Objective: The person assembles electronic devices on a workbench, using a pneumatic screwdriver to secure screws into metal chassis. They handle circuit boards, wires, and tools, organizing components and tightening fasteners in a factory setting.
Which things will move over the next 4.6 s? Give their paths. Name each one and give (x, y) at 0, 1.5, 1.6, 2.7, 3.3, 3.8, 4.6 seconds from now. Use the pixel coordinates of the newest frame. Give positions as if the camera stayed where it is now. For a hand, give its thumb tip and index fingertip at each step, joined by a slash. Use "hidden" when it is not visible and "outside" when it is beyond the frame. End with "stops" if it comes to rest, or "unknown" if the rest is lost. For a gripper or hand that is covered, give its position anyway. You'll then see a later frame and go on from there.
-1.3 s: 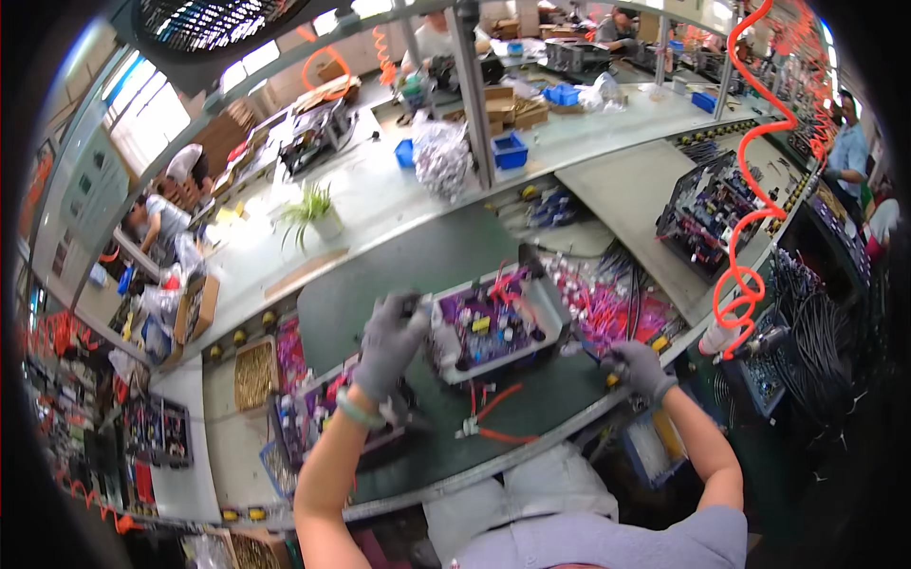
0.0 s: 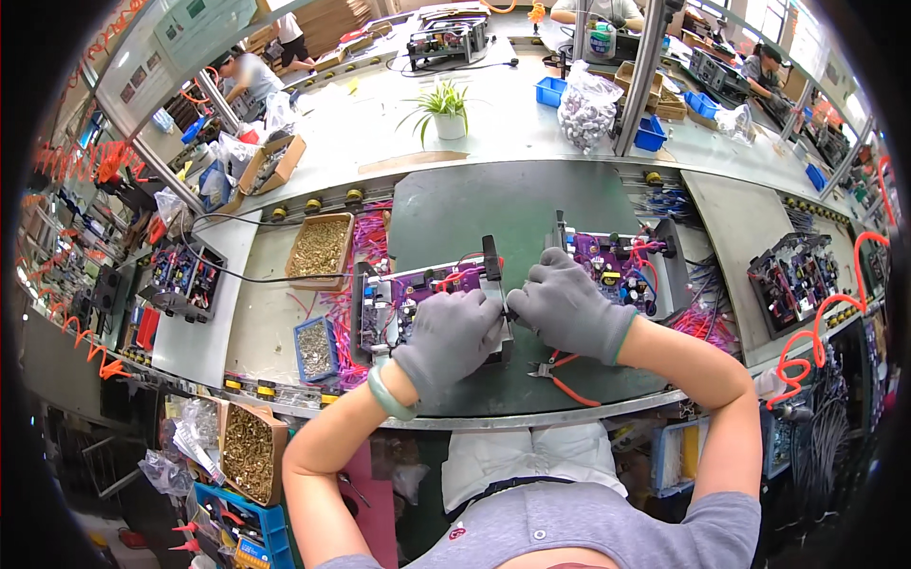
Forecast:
black metal chassis with purple circuit board: (424, 307) (425, 315) (426, 320) (430, 319) (432, 314) (435, 314) (448, 298)
black power cable with wire leads: (510, 313) (522, 316) (521, 320) (522, 324) (538, 318) (527, 321) (671, 327)
left hand: (492, 321)/(493, 304) (477, 279)/(474, 280) (477, 291)/(473, 290) (480, 290)/(473, 284) (498, 273)/(494, 266) (466, 291)/(458, 293) (447, 348)/(458, 329)
right hand: (531, 309)/(534, 308) (502, 271)/(484, 241) (503, 275)/(486, 245) (504, 286)/(503, 258) (508, 256)/(504, 240) (504, 291)/(501, 245) (656, 346)/(652, 329)

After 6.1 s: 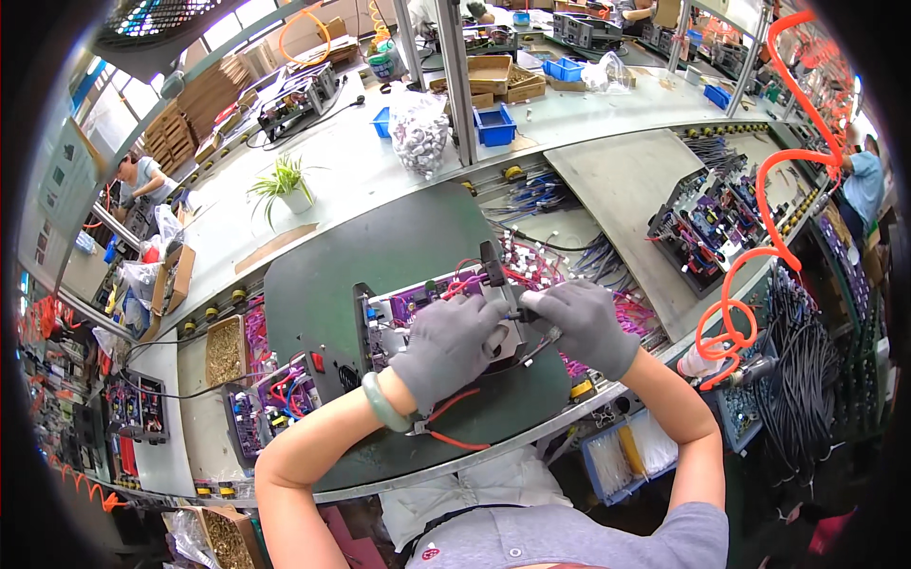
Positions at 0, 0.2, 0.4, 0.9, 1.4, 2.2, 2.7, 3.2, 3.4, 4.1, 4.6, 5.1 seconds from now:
black power cable with wire leads: (528, 316) (523, 312) (524, 316) (531, 321) (525, 319) (548, 253) (544, 249) (553, 238) (555, 236) (551, 246) stops
left hand: (502, 326)/(506, 304) (505, 320)/(512, 302) (502, 326)/(507, 311) (487, 335)/(486, 323) (481, 254)/(487, 259) (473, 289)/(466, 287) (475, 296)/(469, 292) (469, 298)/(465, 295) (467, 298)/(464, 296) (485, 279)/(483, 277) (477, 287)/(466, 287) (478, 288)/(473, 284)
right hand: (543, 316)/(528, 295) (536, 317)/(527, 296) (539, 320)/(528, 302) (539, 324)/(527, 297) (512, 267)/(502, 236) (506, 278)/(506, 256) (510, 282)/(508, 266) (507, 287)/(505, 270) (507, 287)/(508, 274) (499, 283)/(500, 265) (508, 286)/(508, 252) (509, 282)/(503, 260)

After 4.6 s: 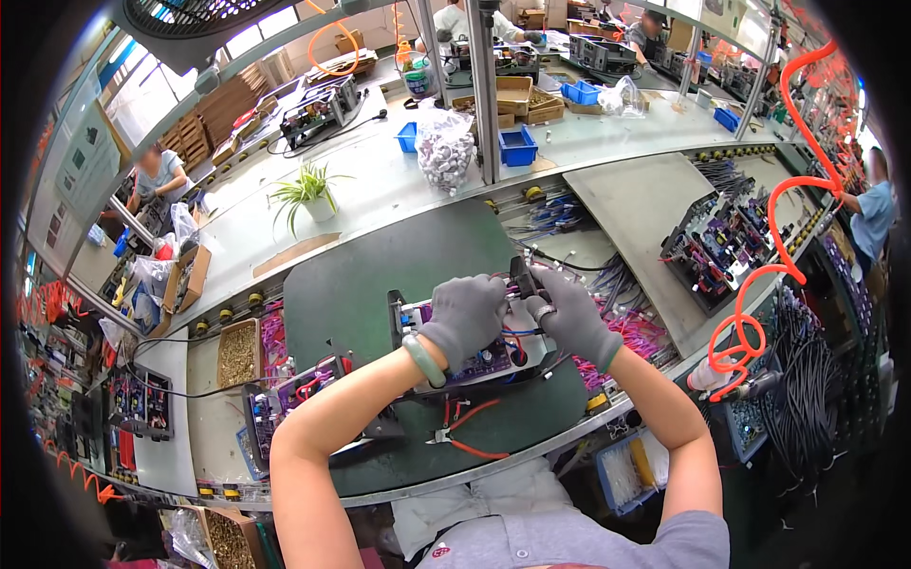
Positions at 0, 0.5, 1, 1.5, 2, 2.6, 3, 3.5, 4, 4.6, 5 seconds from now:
black metal chassis with purple circuit board: (307, 405) (307, 405) (307, 405) (307, 405) (307, 405) (307, 385) (321, 347) (345, 380) stops
black metal chassis with purple circuit board: (473, 333) (469, 334) (470, 337) (469, 332) (469, 332) (458, 306) (456, 280) (477, 312) (475, 316) (467, 321) (467, 321)
left hand: (501, 301)/(490, 301) (501, 303)/(496, 299) (501, 302)/(499, 297) (317, 392)/(311, 350) (292, 482)/(276, 465) (298, 408)/(290, 387) (298, 366)/(295, 367) (290, 443)/(284, 434) (262, 560)/(247, 559) (245, 537)/(235, 538) (254, 469)/(247, 461)
right hand: (531, 301)/(531, 268) (532, 297)/(527, 276) (530, 298)/(526, 274) (570, 402)/(558, 382) (586, 377)/(585, 366) (457, 297)/(459, 265) (441, 243)/(458, 230) (471, 266)/(470, 251) (484, 247)/(478, 227) (595, 293)/(568, 248) (794, 369)/(799, 349)

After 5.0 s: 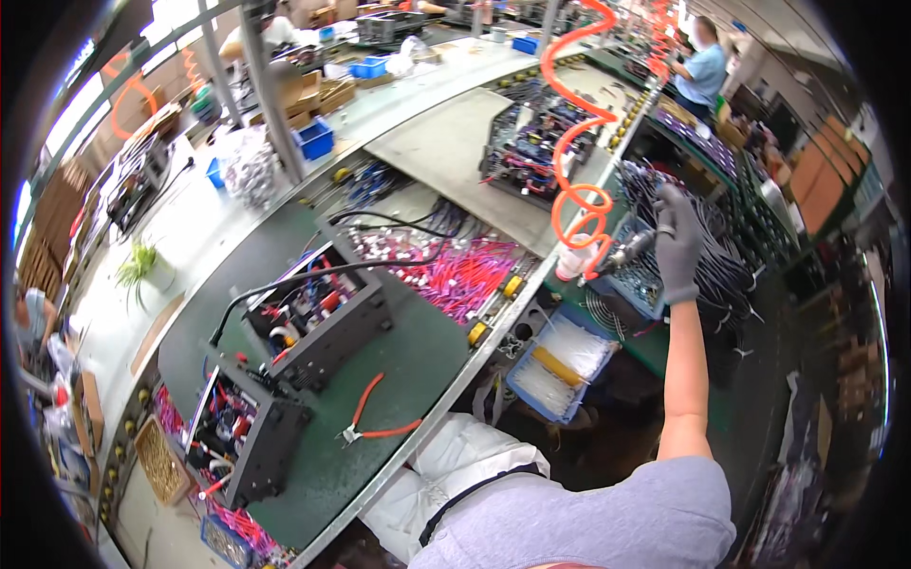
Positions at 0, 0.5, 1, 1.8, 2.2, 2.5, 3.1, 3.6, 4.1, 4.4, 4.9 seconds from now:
pneumatic screwdriver with orange coiled hose: (631, 249) (613, 245) (527, 258) (484, 336) (470, 330) (432, 340) (375, 353) (384, 347) (363, 357) (348, 347) (233, 337)
left hand: (234, 563)/(225, 559) (202, 527)/(199, 519) (249, 433)/(259, 426) (371, 353)/(398, 370) (357, 369)/(386, 385) (345, 381)/(378, 389) (212, 485)/(237, 493) (199, 428)/(209, 428) (214, 439)/(212, 448) (226, 461)/(213, 448) (223, 446)/(225, 437)
right hand: (658, 212)/(653, 192) (618, 241)/(619, 222) (509, 290)/(483, 228) (447, 381)/(452, 307) (444, 378)/(429, 308) (408, 396)/(380, 328) (365, 373)/(333, 308) (363, 374)/(338, 309) (342, 389)/(314, 332) (324, 373)/(298, 321) (194, 383)/(186, 338)

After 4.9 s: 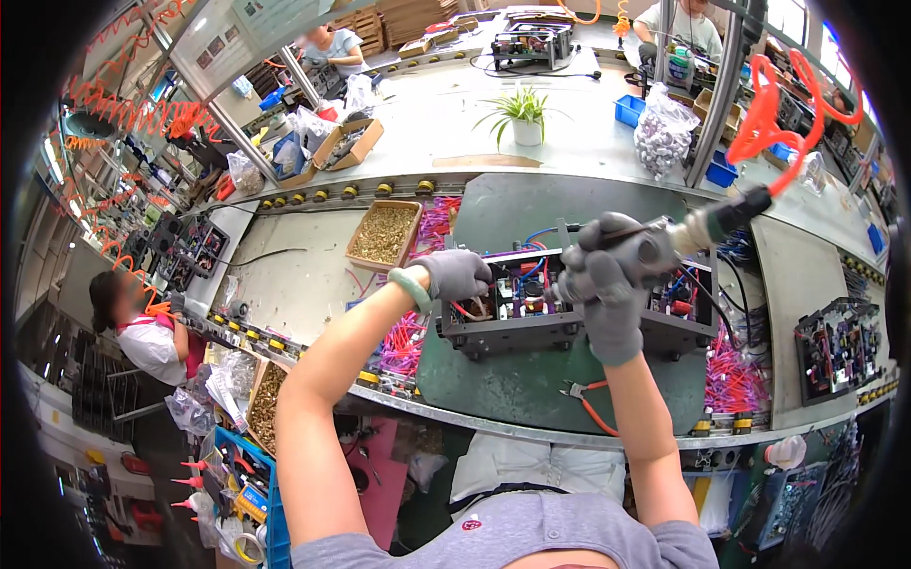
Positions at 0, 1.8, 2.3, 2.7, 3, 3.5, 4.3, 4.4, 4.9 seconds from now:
pneumatic screwdriver with orange coiled hose: (629, 259) (609, 359) (607, 368) (615, 383) (664, 369) (671, 356) (554, 261) (532, 259) (565, 266)
small handful of brass screws: hidden (543, 378) (529, 389) (529, 407) hidden hidden hidden hidden hidden
left hand: (483, 289)/(488, 284) (527, 354)/(549, 356) (511, 354)/(537, 358) (511, 363)/(551, 375) (456, 317)/(452, 316) (474, 314)/(469, 313) (483, 323)/(480, 322) (485, 320)/(485, 315) (405, 288)/(414, 285)
right hand: (591, 257)/(609, 222) (595, 362)/(610, 300) (603, 380)/(622, 314) (614, 408)/(617, 334) (671, 391)/(683, 311) (669, 367)/(678, 300) (508, 282)/(523, 245) (488, 282)/(496, 253) (508, 296)/(517, 251)

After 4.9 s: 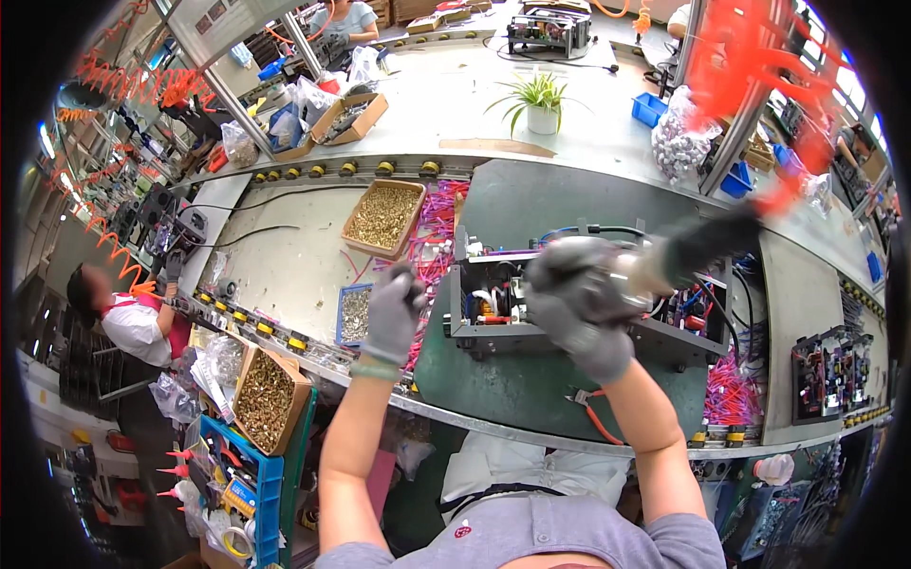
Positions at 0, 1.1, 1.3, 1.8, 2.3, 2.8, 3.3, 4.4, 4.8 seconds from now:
pneumatic screwdriver with orange coiled hose: (605, 282) (755, 428) (759, 428) (757, 429) (769, 431) (792, 443) (779, 441) (773, 299) (738, 257)
small handful of brass screws: hidden (635, 396) (642, 398) (647, 392) (665, 384) (726, 394) (713, 409) hidden hidden
left hand: (412, 279)/(421, 276) (628, 383)/(641, 388) (638, 386)/(644, 389) (635, 368)/(650, 388) (654, 356)/(669, 380) (647, 277)/(647, 272) (654, 288)/(644, 283) (644, 291)/(634, 282) (643, 293)/(633, 283)
right hand: (540, 308)/(554, 259) (748, 436)/(766, 387) (752, 428)/(767, 388) (748, 437)/(761, 391) (759, 436)/(781, 396) (793, 451)/(812, 404) (778, 449)/(789, 403) (753, 279)/(765, 267) (707, 241)/(724, 234)

